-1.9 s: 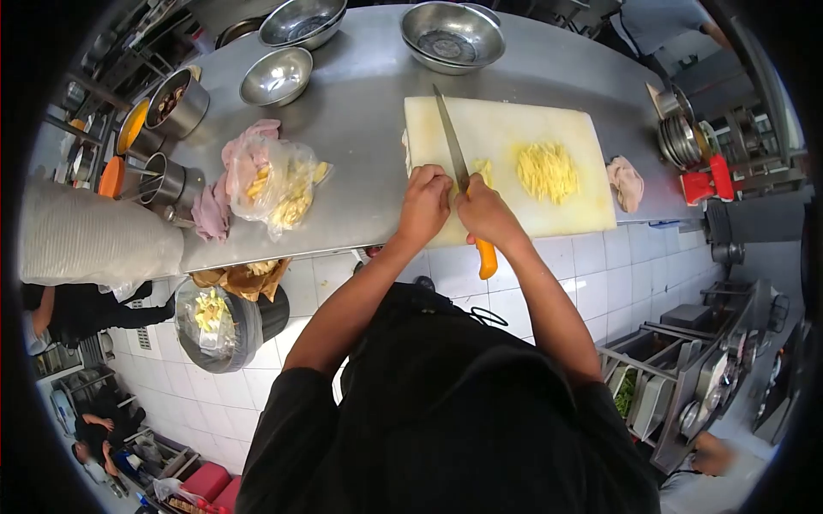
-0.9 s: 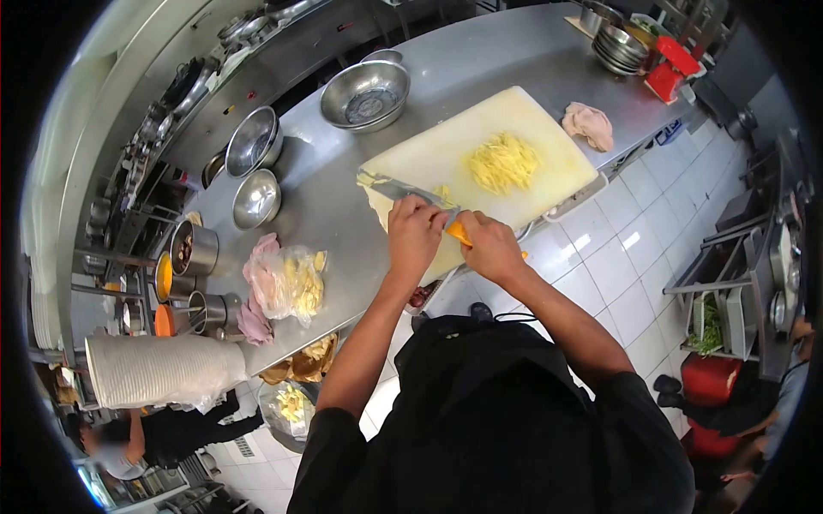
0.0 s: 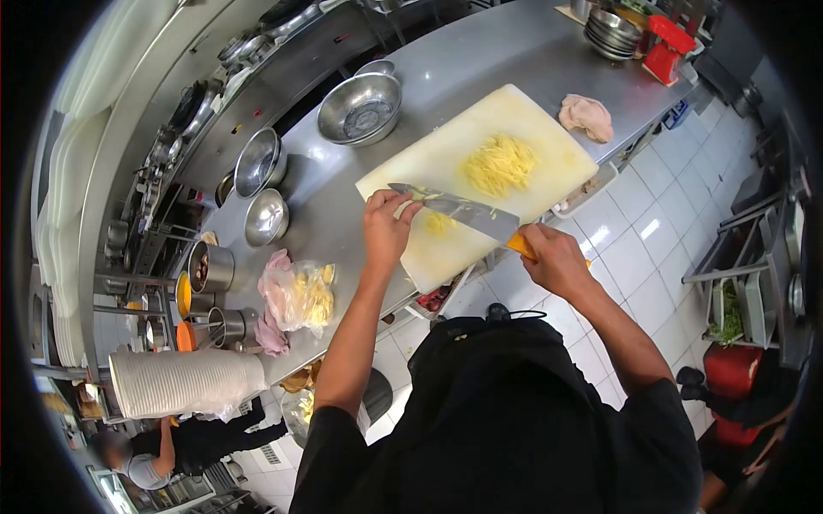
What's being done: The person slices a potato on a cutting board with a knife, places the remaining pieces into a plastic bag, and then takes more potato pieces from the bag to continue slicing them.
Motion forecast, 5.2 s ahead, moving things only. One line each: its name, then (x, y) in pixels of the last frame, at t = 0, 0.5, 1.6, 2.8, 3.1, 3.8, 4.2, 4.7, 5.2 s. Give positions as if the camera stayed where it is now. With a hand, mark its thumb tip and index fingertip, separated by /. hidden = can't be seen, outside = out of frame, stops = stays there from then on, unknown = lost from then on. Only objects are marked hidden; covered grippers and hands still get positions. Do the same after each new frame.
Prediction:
chef's knife with orange handle: (486, 221) (513, 236) (517, 235) (492, 231) (471, 231) (499, 247) (513, 236) (506, 231) (484, 248)
small bunch of potato strips: (437, 222) (437, 222) (452, 208) hidden hidden (459, 197) hidden hidden hidden
left hand: (419, 207)/(409, 195) (451, 191)/(448, 188) (476, 211)/(463, 203) (494, 234)/(480, 217) (465, 182)/(457, 176) (390, 231)/(388, 227) (385, 261)/(383, 257) (381, 275)/(378, 270) (334, 288)/(329, 284)
right hand: (529, 257)/(525, 238) (554, 272)/(552, 257) (548, 271)/(551, 258) (526, 265)/(527, 253) (510, 257)/(508, 244) (524, 282)/(518, 259) (535, 272)/(528, 246) (526, 264)/(519, 240) (513, 288)/(504, 264)

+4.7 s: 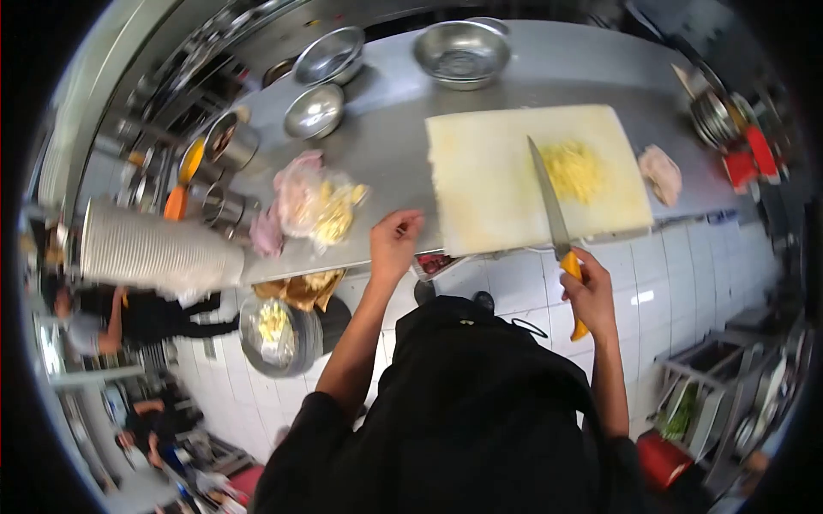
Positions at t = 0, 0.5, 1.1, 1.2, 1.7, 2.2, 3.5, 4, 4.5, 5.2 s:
chef's knife with orange handle: (558, 235) (532, 240) (504, 185) (495, 175) (493, 176) (493, 176) (493, 176) (493, 176) (493, 176) (507, 180)
left hand: (419, 219)/(417, 213) (367, 212)/(364, 205) (271, 247)/(277, 249) (267, 244)/(279, 249) (302, 212)/(303, 210) (290, 229)/(283, 217) (332, 219)/(331, 197) (339, 231)/(335, 214) (347, 219)/(343, 208) (404, 235)/(400, 218)
right hand: (563, 275)/(566, 250) (540, 291)/(542, 265) (524, 221)/(519, 202) (510, 206)/(505, 190) (323, 183)/(333, 152) (358, 200)/(372, 174) (365, 271)/(363, 254) (374, 282)/(373, 265) (403, 265)/(400, 247) (551, 247)/(553, 227)

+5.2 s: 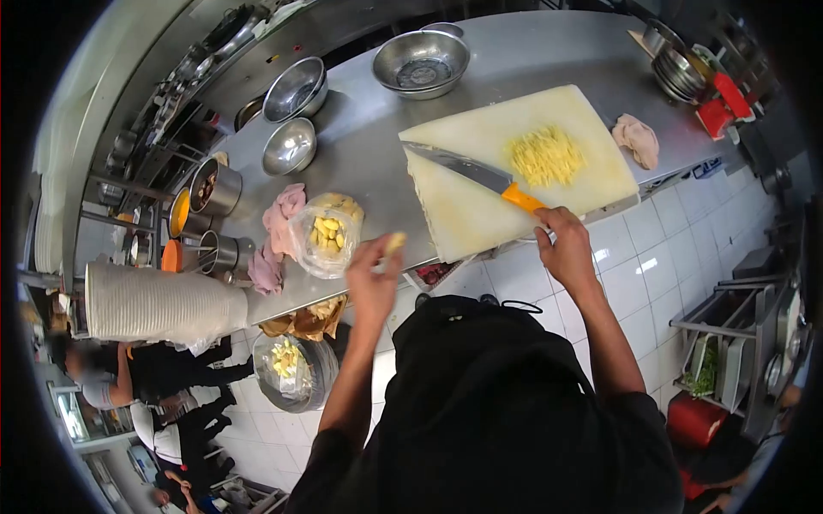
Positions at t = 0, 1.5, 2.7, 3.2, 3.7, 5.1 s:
chef's knife with orange handle: (486, 177) (550, 227) (544, 240) (557, 261) (547, 255) (541, 265)
peeled potato piece: (395, 242) hidden hidden (440, 185) stops
left hand: (396, 250)/(389, 234) (483, 188)/(489, 176) (454, 191)/(450, 179) (492, 200)/(493, 190) (476, 204)/(474, 193) (483, 207)/(483, 203)
right hand: (541, 233)/(539, 214) (585, 277)/(593, 243) (561, 270)/(563, 261) (568, 292)/(576, 288) (562, 292)/(569, 281) (553, 296)/(561, 291)

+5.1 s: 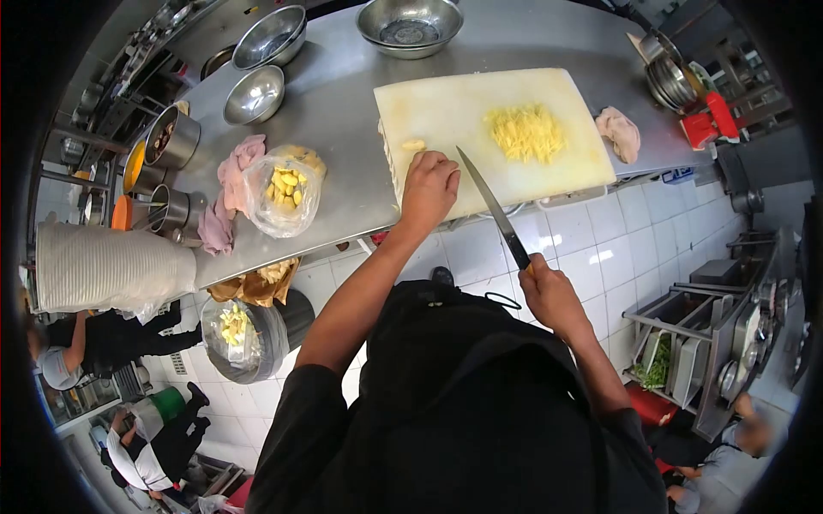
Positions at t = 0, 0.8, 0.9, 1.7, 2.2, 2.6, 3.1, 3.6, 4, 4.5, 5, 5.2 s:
chef's knife with orange handle: (512, 240) (511, 246) (509, 248) (515, 213) (502, 228) (509, 241) (537, 241) (508, 222) (500, 218) (501, 207) stops
left hand: (457, 173)/(458, 169) (449, 178)/(451, 171) (444, 175)/(444, 170) (357, 244)/(348, 233) (342, 264)/(330, 249) (416, 158)/(430, 139) (424, 150)/(431, 147) (420, 139)/(422, 140) (414, 150)/(415, 150) (290, 301)/(290, 295) (296, 258)/(288, 251) (426, 160)/(421, 147)
right hand: (524, 274)/(532, 269) (526, 285)/(529, 289) (525, 288)/(529, 288) (528, 250)/(528, 251) (517, 262)/(515, 255) (520, 276)/(518, 268) (544, 269)/(543, 263) (514, 253)/(513, 244) (509, 248)/(509, 240) (508, 236)/(507, 223) (508, 236)/(513, 218) (507, 236)/(511, 218)

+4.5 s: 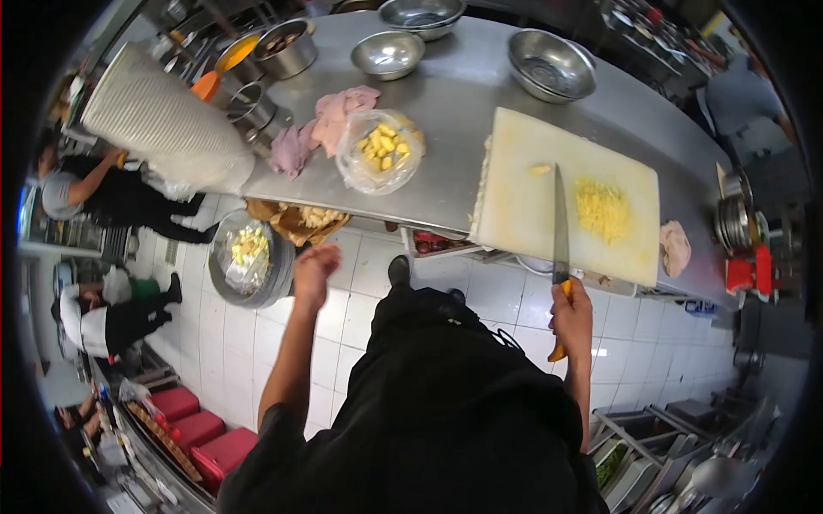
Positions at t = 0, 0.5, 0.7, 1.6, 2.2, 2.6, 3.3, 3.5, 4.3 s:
chef's knife with orange handle: (561, 262) (561, 261) (561, 260) (561, 259) (551, 260) (547, 261) (551, 265) (577, 268) (587, 254)
peeled potato piece: (540, 168) (540, 168) (540, 168) (524, 201) (529, 198) (522, 201) (522, 201) (518, 203) hidden
left hand: (331, 250)/(334, 245) (372, 214)/(369, 204) (527, 192)/(527, 179) (515, 203)/(527, 197) (528, 192)/(531, 184) (515, 201)/(522, 194) (521, 198)/(525, 187) (516, 206)/(516, 194) (568, 222)/(563, 212)
right hand: (556, 289)/(558, 279) (555, 290)/(564, 277) (553, 288)/(562, 276) (554, 286)/(561, 280) (547, 288)/(553, 280) (545, 291)/(551, 280) (547, 295)/(556, 284) (572, 296)/(578, 288) (577, 288)/(583, 282)

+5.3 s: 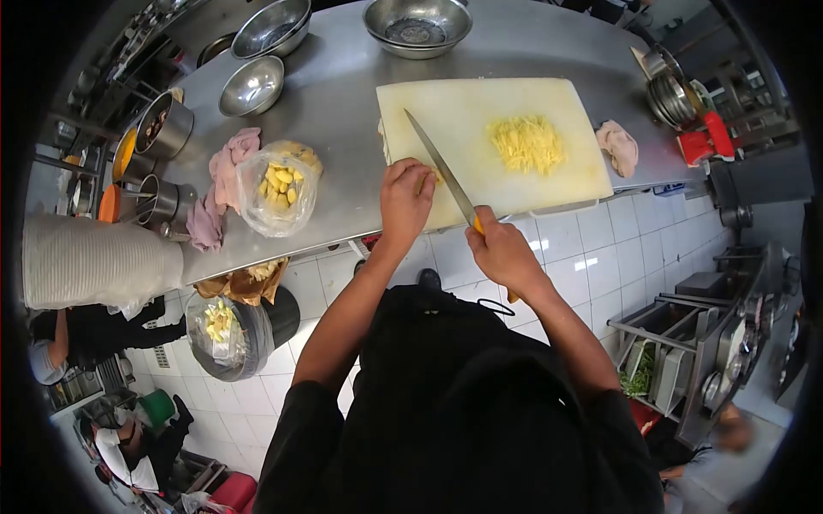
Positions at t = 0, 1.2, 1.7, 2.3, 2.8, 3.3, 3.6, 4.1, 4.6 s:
chef's knife with orange handle: (464, 204) (456, 192) (452, 183) (447, 181) (442, 172) (440, 170) (445, 177) stops
right hand: (471, 233)/(479, 220) (463, 218)/(474, 209) (460, 209)/(470, 202) (454, 205)/(464, 200) (446, 197)/(457, 189) (446, 192)/(454, 187) (452, 199)/(460, 198) (451, 199)/(458, 196) (451, 197)/(460, 190)

